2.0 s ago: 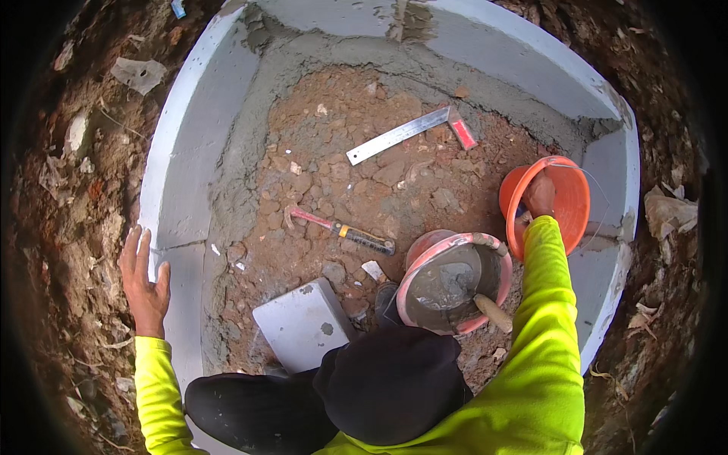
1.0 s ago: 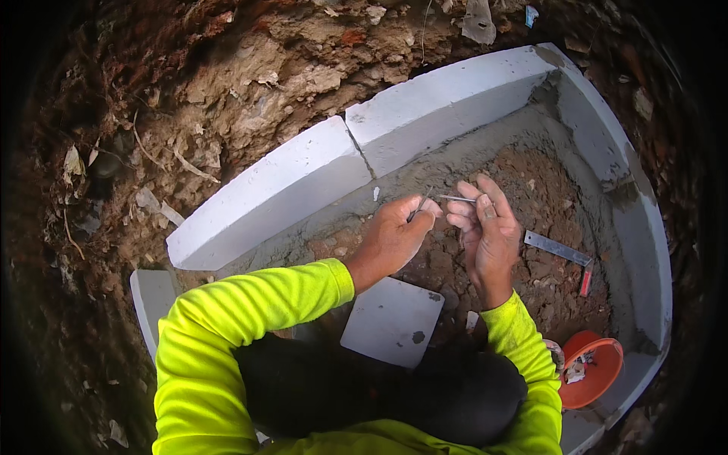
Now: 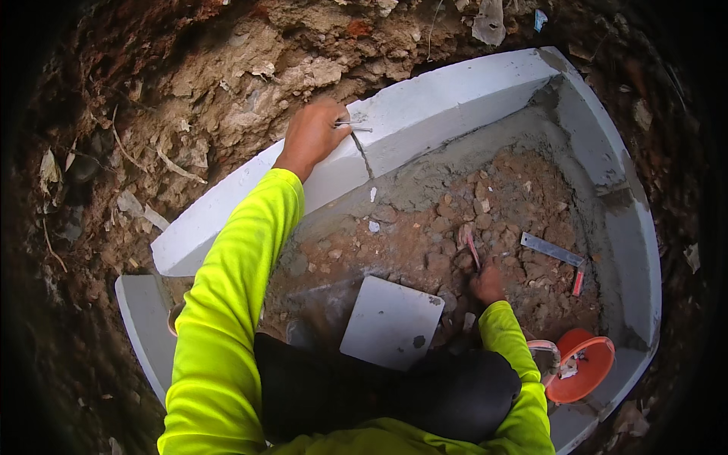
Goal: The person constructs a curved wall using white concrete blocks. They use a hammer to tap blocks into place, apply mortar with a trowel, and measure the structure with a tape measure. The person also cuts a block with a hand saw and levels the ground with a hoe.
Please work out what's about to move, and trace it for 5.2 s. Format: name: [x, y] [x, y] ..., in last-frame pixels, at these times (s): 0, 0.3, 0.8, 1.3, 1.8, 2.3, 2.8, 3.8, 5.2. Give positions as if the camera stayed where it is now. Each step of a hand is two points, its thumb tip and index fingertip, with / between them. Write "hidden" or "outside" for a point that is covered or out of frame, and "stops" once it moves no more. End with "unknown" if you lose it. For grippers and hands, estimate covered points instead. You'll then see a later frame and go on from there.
red-handled claw hammer: [473, 253] [487, 254] [461, 206] [441, 166] [441, 171] [442, 172] [434, 175] [442, 167] [404, 160]
steel nail: [357, 129] [355, 110] [363, 116] [370, 121] [373, 125] [378, 127] [378, 127] hidden hidden
left hand: [347, 128]/[344, 120] [356, 120]/[354, 113] [370, 124]/[370, 114] [374, 127]/[373, 118] [372, 132]/[374, 123] [366, 149]/[368, 120] [362, 148]/[367, 119] [367, 146]/[368, 116] [331, 128]/[333, 121]
right hand: [474, 275]/[482, 260] [478, 254]/[480, 242] [454, 234]/[459, 209] [437, 193]/[442, 157] [433, 191]/[441, 157] [433, 191]/[443, 155] [426, 191]/[435, 156] [420, 196]/[430, 165] [400, 194]/[406, 163]

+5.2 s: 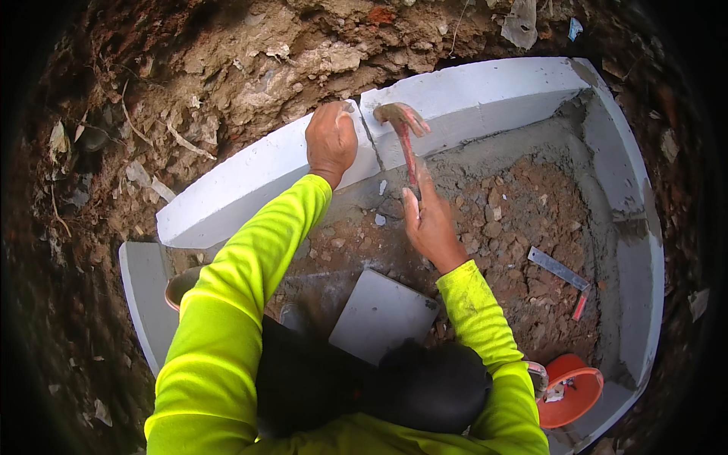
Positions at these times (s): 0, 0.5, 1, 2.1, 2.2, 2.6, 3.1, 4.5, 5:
red-handled claw hammer: [409, 162] [441, 188] [446, 191] [447, 153] [442, 155] [436, 160] [420, 162] [401, 131] [498, 233]
steel nail: hidden [332, 110] [367, 94] [386, 101] [391, 98] [379, 110] [379, 110] hidden hidden
left hand: [341, 120]/[345, 112] [341, 113]/[342, 107] [376, 103]/[369, 98] [383, 111]/[378, 103] [385, 109]/[382, 101] [375, 141]/[352, 96] [378, 145]/[346, 101] [378, 145]/[338, 86] [370, 149]/[345, 87]
right hand: [405, 195]/[415, 163] [434, 207]/[448, 175] [438, 212]/[454, 177] [437, 164]/[453, 129] [432, 166]/[444, 131] [434, 166]/[447, 133] [416, 170]/[424, 139] [406, 163]/[410, 130] [495, 254]/[502, 232]

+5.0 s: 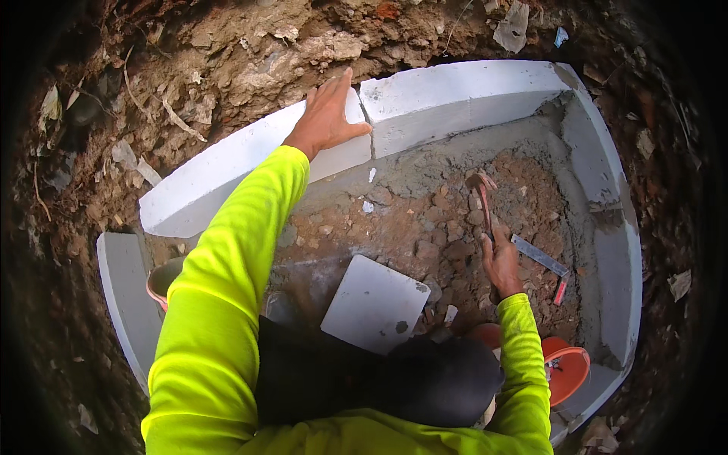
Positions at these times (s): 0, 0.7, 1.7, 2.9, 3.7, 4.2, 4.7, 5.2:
red-handled claw hammer: [487, 216] [466, 195] [491, 265] stops
wooden-handled trowel: hidden hidden [485, 389] [401, 127] [555, 204] [485, 386] [493, 379] [414, 109]
left hand: [368, 130]/[347, 70] [310, 153]/[302, 96] [291, 118]/[287, 85] [309, 143]/[283, 106] [302, 142]/[282, 105] [271, 129]/[265, 98] [270, 134]/[262, 101] [306, 148]/[280, 110]
right hand: [484, 235]/[490, 215] [472, 219]/[474, 196] [494, 426]/[501, 420] [451, 174]/[460, 158] [542, 267]/[553, 258] [495, 416]/[500, 405] [483, 404]/[492, 395] [459, 170]/[468, 161]

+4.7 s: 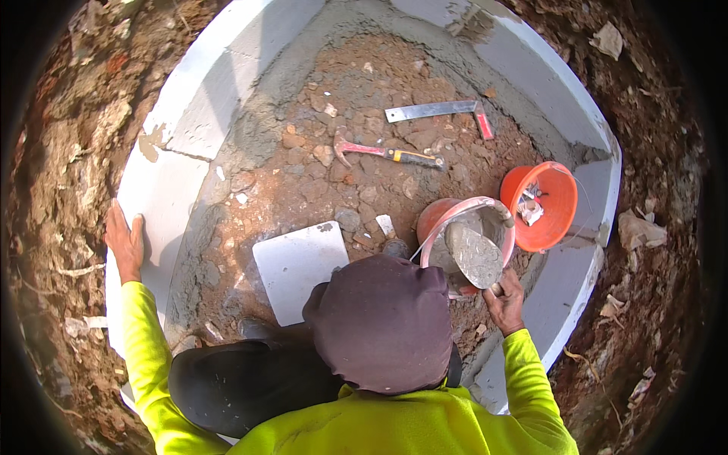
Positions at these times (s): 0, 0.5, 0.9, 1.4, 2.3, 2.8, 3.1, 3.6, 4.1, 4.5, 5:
wooden-handled trowel: [478, 259] [179, 109] [177, 122] [181, 128] [201, 90] [329, 92] [503, 248] [467, 274] [362, 148] [219, 127] [204, 128]
left hand: [135, 214]/[113, 196] [159, 201]/[125, 192] [159, 200]/[125, 190] [158, 200]/[124, 189] [158, 202]/[124, 191] [156, 206]/[122, 193] [134, 209]/[112, 192] [143, 212]/[118, 194] [156, 205]/[124, 190] stops
right hand: [487, 289]/[489, 275] [238, 120]/[248, 103] [208, 98]/[220, 79] [203, 111]/[219, 95] [244, 82]/[255, 65] [386, 116]/[388, 97] [538, 266]/[538, 250] [488, 299]/[488, 285] [407, 172]/[411, 163] [267, 115]/[268, 102] [242, 97]/[241, 87]

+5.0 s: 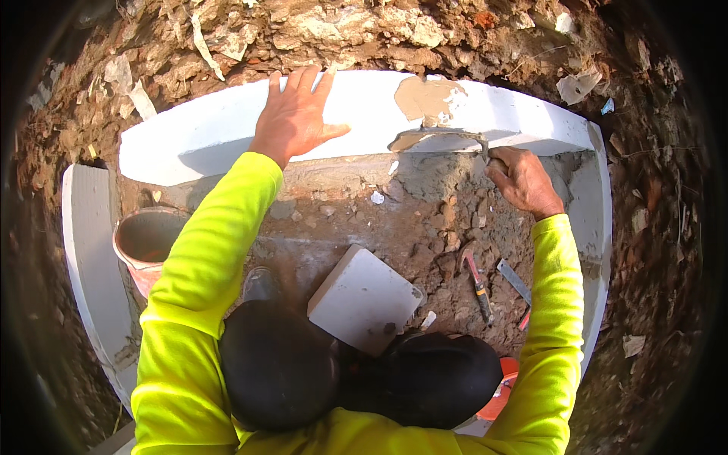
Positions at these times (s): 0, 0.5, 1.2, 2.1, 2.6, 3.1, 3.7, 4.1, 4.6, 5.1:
red-handled claw hammer: [478, 287] [478, 287] [478, 287] [478, 287] [478, 287] [478, 287] [476, 271] [473, 289] [477, 283] hidden
wooden-handled trowel: [444, 140] [428, 167] [469, 138] [425, 148] [527, 301] hidden hidden hidden hidden hidden
mortar-stained pink bucket: [149, 246] [149, 246] [149, 246] [149, 246] [149, 246] [149, 246] [157, 251] [141, 272] [77, 160] hidden
left hand: [341, 125]/[327, 72] [341, 124]/[326, 71] [338, 126]/[323, 73] [339, 126]/[324, 73] [319, 108]/[310, 73] [312, 142]/[316, 101] [132, 252]/[111, 252] [117, 311]/[125, 305] [44, 287]/[36, 246] unknown
right hand: [494, 171]/[498, 163] [459, 195]/[463, 183] [491, 185]/[495, 181] [457, 177]/[462, 168] [528, 341]/[531, 347] [482, 404]/[487, 398] [477, 290]/[483, 274] [476, 310]/[487, 289] [488, 283]/[499, 269] [630, 435]/[656, 349]

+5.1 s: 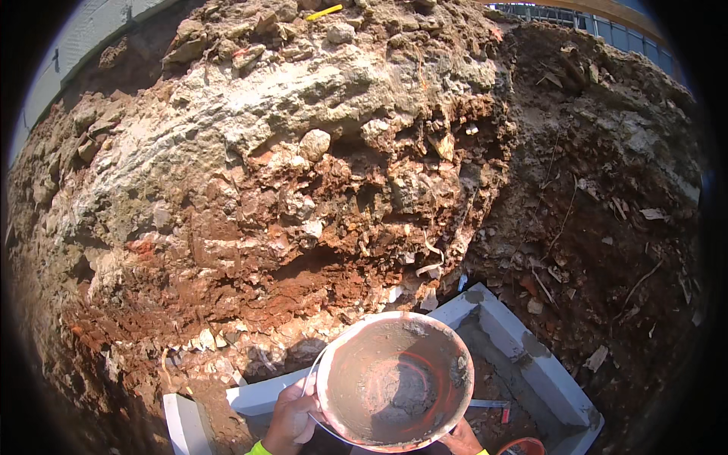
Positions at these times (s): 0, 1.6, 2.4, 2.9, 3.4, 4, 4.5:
square white block piece: [379, 447] [379, 447] [377, 448] [466, 377] stops
left hand: [314, 400]/[326, 373] [394, 180]/[397, 123] [367, 443]/[358, 444] [439, 405]/[428, 400] outside outside outside
right hand: [437, 428]/[449, 400] outside [393, 444]/[401, 447] [485, 420]/[484, 421] outside outside outside

